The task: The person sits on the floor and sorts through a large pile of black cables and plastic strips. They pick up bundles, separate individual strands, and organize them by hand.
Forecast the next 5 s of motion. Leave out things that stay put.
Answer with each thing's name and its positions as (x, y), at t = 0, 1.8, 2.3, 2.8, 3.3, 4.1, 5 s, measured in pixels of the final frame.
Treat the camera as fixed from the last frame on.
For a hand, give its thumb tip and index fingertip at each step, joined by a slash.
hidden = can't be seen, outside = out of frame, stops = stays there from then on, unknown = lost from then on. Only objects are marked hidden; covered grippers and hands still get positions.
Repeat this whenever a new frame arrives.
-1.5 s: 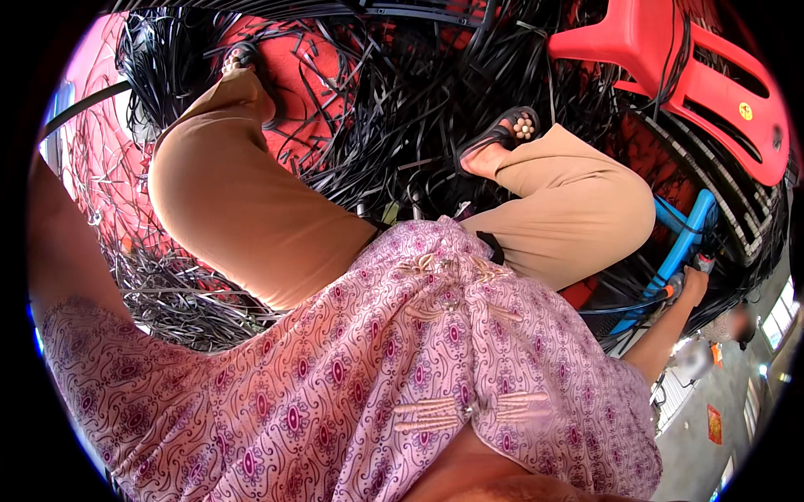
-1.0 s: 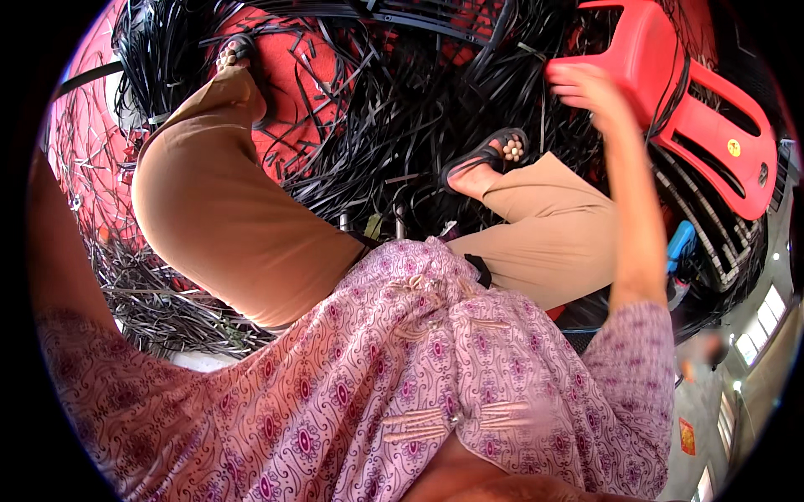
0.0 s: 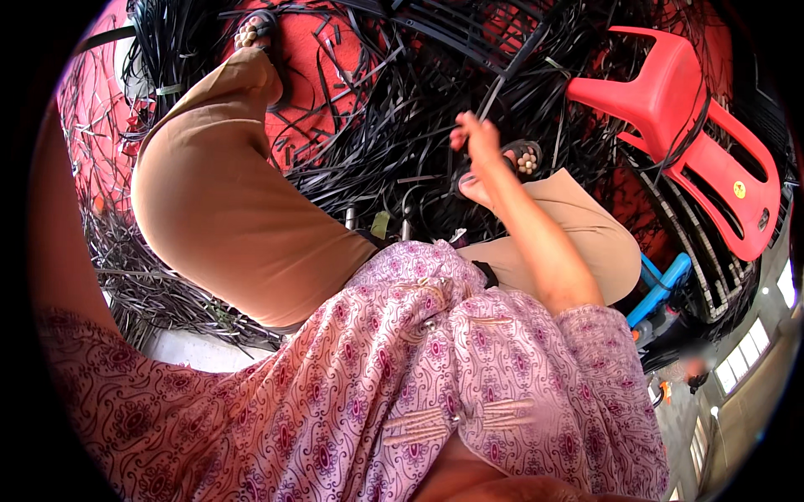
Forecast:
black slatted chair frame: (465, 28) outside (490, 26) outside outside outside (644, 86)

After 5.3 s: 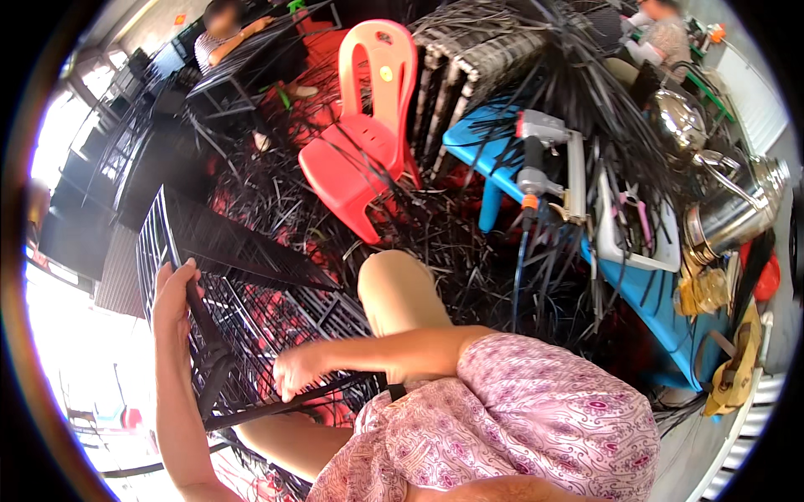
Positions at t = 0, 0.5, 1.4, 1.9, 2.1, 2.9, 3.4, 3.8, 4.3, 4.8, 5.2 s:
black slatted chair frame: (245, 307) (247, 318) (227, 326) (226, 324) (224, 326) (233, 339) (238, 331) (233, 329) (225, 327) (215, 332) (216, 345)
bundle of black plastic strips: hidden hidden hidden hidden (621, 96) (556, 140) (558, 152) (555, 148) (562, 110) (538, 120) (576, 142)
left hand: (188, 266)/(186, 274) (197, 253)/(175, 242) (191, 263)/(178, 254) (190, 268)/(177, 257) (191, 267)/(177, 255) (195, 252)/(182, 244) (218, 233)/(203, 230) (216, 234)/(200, 226) (208, 242)/(195, 231) (203, 249)/(190, 239) (206, 245)/(195, 234)
right hand: (290, 399)/(290, 395) (579, 88)/(581, 86) (594, 114)/(603, 105) (609, 86)/(610, 88) (602, 77)/(605, 84) (553, 126)/(542, 135) (572, 134)/(548, 144) (557, 125)/(550, 140) (553, 85)/(561, 97) (538, 90)/(540, 97) (569, 116)/(568, 127)

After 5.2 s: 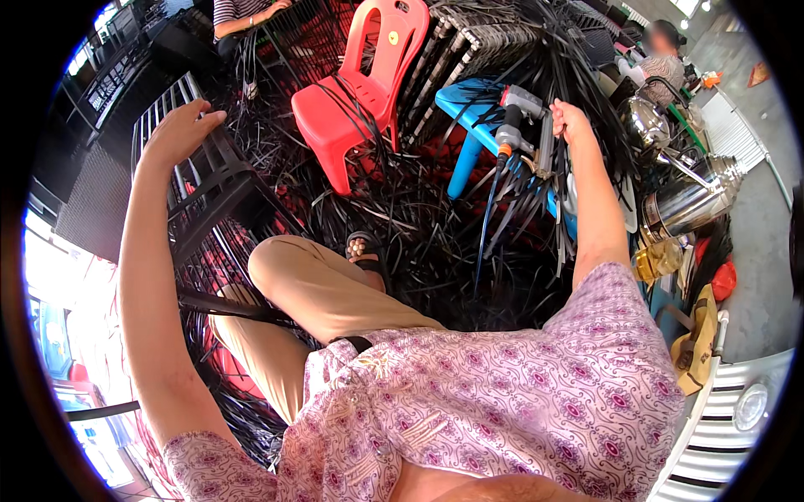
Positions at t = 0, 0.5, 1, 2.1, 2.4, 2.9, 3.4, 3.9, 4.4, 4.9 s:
black slatted chair frame: (203, 201) (206, 200) (206, 208) (196, 185) stops
gray pneumatic staple gun: (520, 119) (520, 119) (520, 119) (520, 119) (520, 119) (512, 123) (507, 128) stops
bundle of black plastic strips: (558, 119) (578, 161) (550, 255) (461, 193) (451, 145) (456, 145) (453, 158) (430, 83) (419, 58) (399, 95)
single black plastic strip: hidden hidden hidden hidden hidden hidden hidden (486, 191) (604, 86) (653, 335)
left hand: (219, 114)/(205, 109) (213, 117)/(204, 113) (200, 119)/(191, 124) (519, 150)/(509, 157) (495, 103)/(490, 119) (496, 102)/(491, 121) (498, 128)/(490, 143) (479, 57)/(460, 63) (464, 33)/(450, 40) (446, 65)/(435, 82)
right hand: (556, 97)/(553, 105) (574, 140)/(570, 150) (539, 275)/(534, 282) (409, 276)/(416, 269) (475, 232)/(470, 222) (491, 120)/(497, 112) (490, 177)/(495, 169) (475, 216)/(484, 203) (705, 143)/(689, 137) (700, 317)/(691, 313)

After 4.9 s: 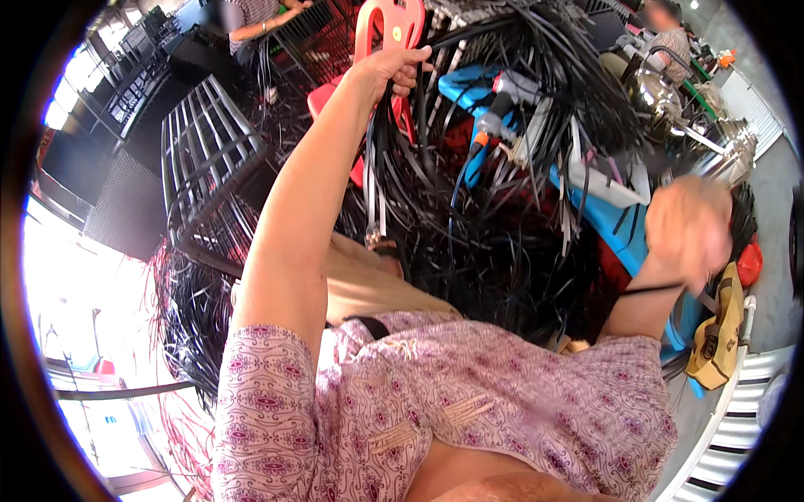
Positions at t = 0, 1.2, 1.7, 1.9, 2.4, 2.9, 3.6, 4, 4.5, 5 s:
bundle of black plastic strips: (392, 82) (428, 93) (416, 59) (427, 59) (457, 127) (371, 211) (198, 418) (195, 367) stops
single black plastic strip: hidden hidden hidden hidden hidden hidden hidden hidden (444, 73) (414, 79)
left hand: (432, 50)/(423, 67) (438, 97)/(426, 104) (445, 61)/(429, 80) (453, 71)/(439, 81) (459, 141)/(454, 153) (344, 282)/(322, 273) (160, 355)/(166, 365) (157, 352)/(165, 357) (156, 372)/(164, 374) (159, 382)/(166, 382)
right hand: (706, 263)/(696, 261) (446, 83)/(445, 89) (493, 42)/(519, 10) (514, 46)/(540, 14) (531, 50)/(554, 24) (534, 49)/(554, 22) (538, 54)/(561, 28) (536, 58)/(551, 27) (507, 58)/(515, 46) (411, 69)/(412, 50)

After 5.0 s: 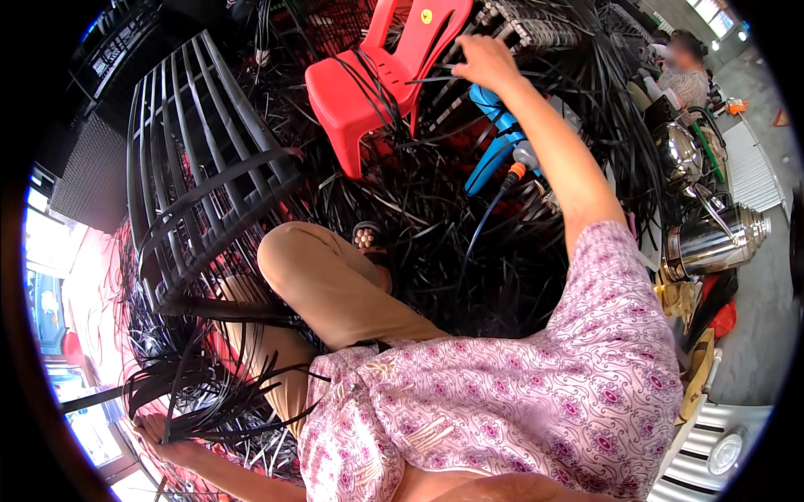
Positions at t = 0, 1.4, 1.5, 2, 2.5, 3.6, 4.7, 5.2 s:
bundle of black plastic strips: (176, 395) (180, 388) (179, 391) (197, 422) (203, 407) (290, 329) (264, 349) (273, 339)
single black plastic strip: (452, 75) (719, 145) (721, 134) (731, 80) hidden (362, 303) (440, 214) (438, 198)
left hand: (144, 413)/(149, 407) (143, 403)/(142, 389) (140, 410)/(136, 392) (151, 434)/(168, 437) (183, 417)/(208, 431) (331, 330)/(338, 328) (278, 360)/(286, 365) (275, 320)/(305, 322)
right hand: (458, 67)/(464, 45) (716, 136)/(714, 133) (719, 126)/(716, 125) unknown

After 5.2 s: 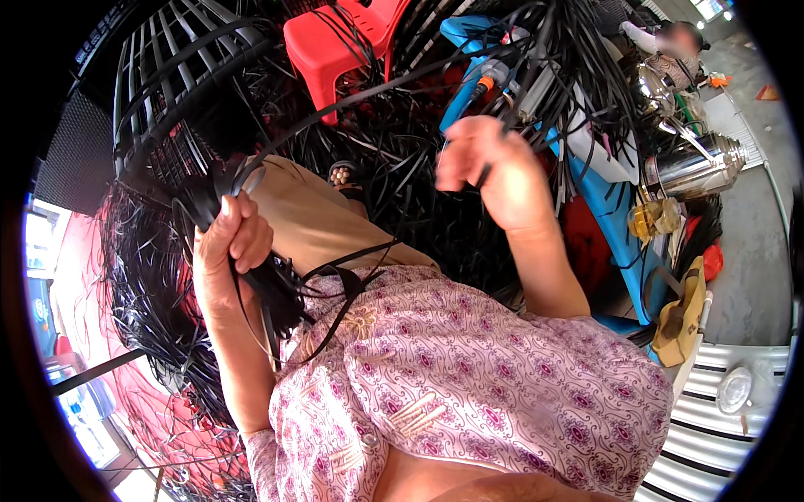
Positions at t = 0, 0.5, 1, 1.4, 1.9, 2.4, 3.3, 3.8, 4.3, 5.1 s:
bundle of black plastic strips: (220, 220) (238, 217) (204, 238) (265, 231) (209, 252) (115, 388) (176, 348) (216, 269) (213, 266) (201, 259)
single black plastic strip: (377, 90) (322, 129) (354, 310) (377, 289) (328, 122) (270, 107) hidden hidden hidden hidden
single black plastic strip: hidden hidden hidden hidden hidden hidden (581, 39) (319, 140) (307, 134) (228, 328)
left hand: (222, 196)/(252, 204) (251, 196)/(270, 212) (165, 171)/(193, 207) (301, 215)/(334, 234) (187, 221)/(212, 238) (85, 369)/(99, 372) (141, 356)/(159, 346) (221, 241)/(236, 231) (228, 263)/(235, 266) (205, 251)/(222, 267)
right hand: (491, 132)/(461, 136) (322, 195)/(294, 224) (454, 346)/(437, 340) (468, 308)/(422, 296) outside (414, 137)/(405, 130) (597, 57)/(577, 47) (292, 204)/(283, 204) (236, 241)/(230, 238) (435, 121)/(462, 116)

